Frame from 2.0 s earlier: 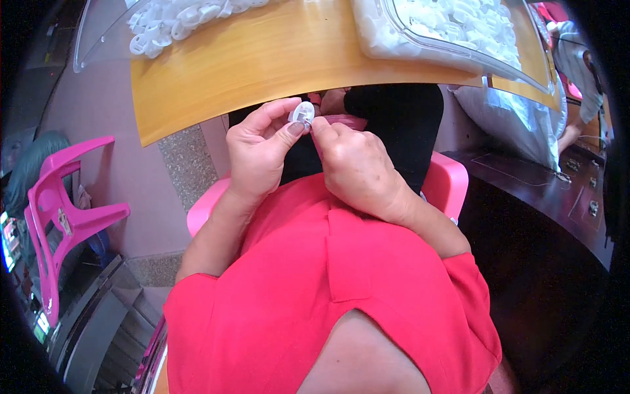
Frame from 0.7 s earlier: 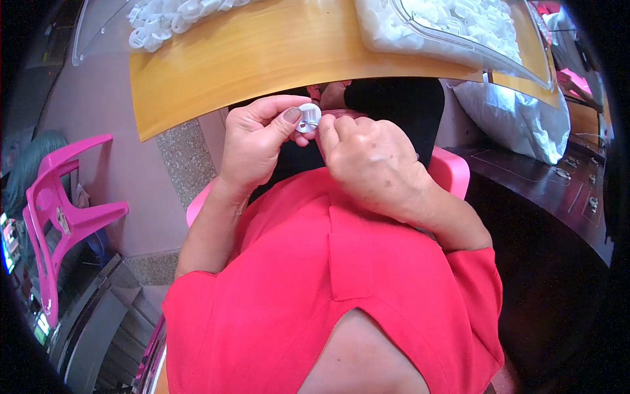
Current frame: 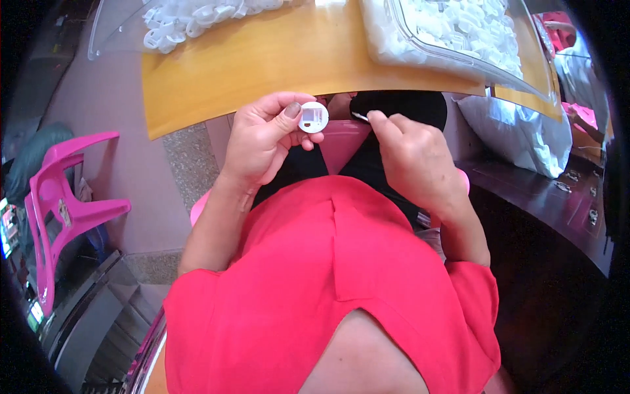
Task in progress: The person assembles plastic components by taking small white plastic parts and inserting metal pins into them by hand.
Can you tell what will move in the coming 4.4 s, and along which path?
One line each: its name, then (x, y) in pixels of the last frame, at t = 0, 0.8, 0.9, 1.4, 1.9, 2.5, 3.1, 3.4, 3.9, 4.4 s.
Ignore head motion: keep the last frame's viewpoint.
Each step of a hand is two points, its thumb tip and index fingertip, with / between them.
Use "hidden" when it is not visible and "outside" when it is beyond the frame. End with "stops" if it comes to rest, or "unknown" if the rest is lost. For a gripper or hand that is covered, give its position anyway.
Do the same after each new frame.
round white plastic part: hidden hidden hidden hidden outside (331, 113) (322, 110) (329, 105) (321, 117) (307, 102)
thin metal hand tool: (362, 117) (361, 131) (366, 129) hidden hidden (343, 89) (335, 76) (331, 69) (333, 89) hidden
right hand: (385, 142)/(381, 126) (370, 152)/(368, 145) (369, 153)/(366, 146) (357, 152)/(353, 148) (363, 149)/(359, 144) (340, 105)/(325, 111) (336, 105)/(328, 91) (345, 97)/(334, 84) (335, 111)/(329, 91) (350, 128)/(342, 101)

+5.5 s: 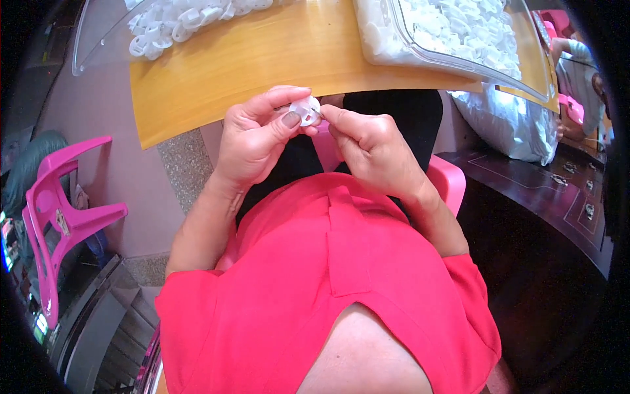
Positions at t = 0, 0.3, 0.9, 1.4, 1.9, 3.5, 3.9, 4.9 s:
left hand: (295, 117)/(308, 92) (294, 110)/(307, 88) (299, 113)/(310, 91) (307, 123)/(317, 101) (301, 115)/(314, 97) (308, 117)/(307, 90) (308, 119)/(306, 91) (302, 113)/(313, 104)
right hand: (337, 134)/(321, 119) (339, 132)/(321, 116) (349, 141)/(336, 110) (350, 148)/(340, 123) (351, 147)/(342, 130) (331, 135)/(326, 127) (330, 143)/(330, 128) (356, 148)/(355, 136)

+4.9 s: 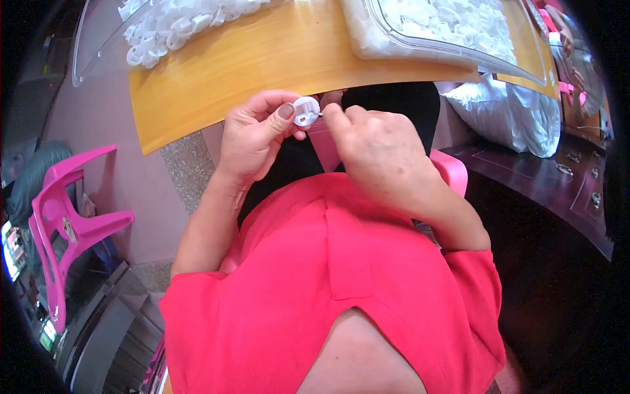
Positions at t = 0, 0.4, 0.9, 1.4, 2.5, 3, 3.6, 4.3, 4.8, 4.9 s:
round white plastic part: hidden hidden hidden hidden outside (330, 113) (313, 114) (308, 112) (311, 116) (312, 116)
thin metal hand tool: (319, 114) (318, 123) (318, 124) (348, 124) (341, 121) (337, 110) (331, 91) (322, 119) (325, 115) (326, 115)
right hand: (349, 142)/(347, 130) (347, 146)/(343, 134) (342, 147)/(341, 136) (367, 144)/(368, 139) (352, 140)/(347, 133) (348, 115)/(341, 102) (332, 114)/(324, 97) (349, 141)/(328, 113) (345, 137)/(326, 114) (345, 135)/(327, 113)

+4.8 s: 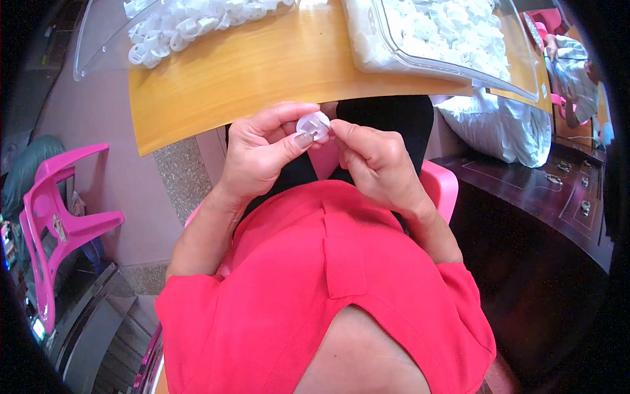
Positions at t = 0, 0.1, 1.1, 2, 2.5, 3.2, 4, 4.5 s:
left hand: (311, 139)/(317, 110) (311, 138)/(317, 109) (309, 133)/(316, 105) (305, 123)/(315, 104) (313, 136)/(320, 115) (307, 126)/(320, 110) (304, 123)/(310, 97) (309, 131)/(311, 104)
right hand: (344, 147)/(327, 124) (345, 145)/(328, 124) (342, 146)/(332, 133) (354, 152)/(342, 122) (347, 156)/(347, 140) (354, 154)/(346, 144) (338, 142)/(330, 143) (335, 150)/(332, 142)

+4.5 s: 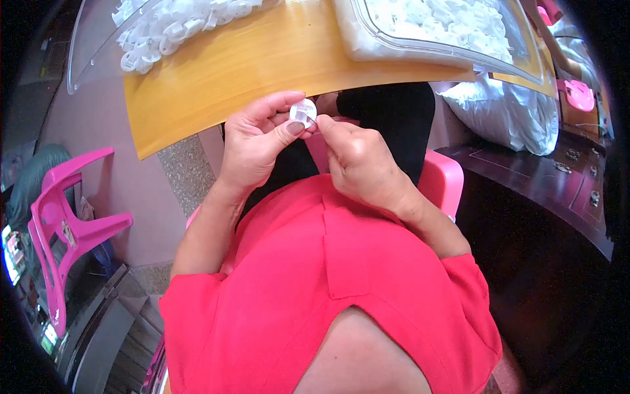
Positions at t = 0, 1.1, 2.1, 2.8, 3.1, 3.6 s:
round white plastic part: (303, 112) (314, 122) hidden hidden hidden hidden
round white plastic part: hidden hidden hidden hidden outside (309, 118)
thin metal hand tool: (312, 120) (327, 133) (348, 127) (350, 131) (346, 131) (337, 99)
left hand: (301, 126)/(303, 98) (309, 126)/(313, 111) outside (385, 14)/outside outside (278, 109)/(301, 98)
right hand: (330, 144)/(326, 136) (354, 151)/(344, 122) (366, 146)/(365, 139) (364, 150)/(362, 142) (363, 148)/(351, 134) (337, 124)/(333, 99)

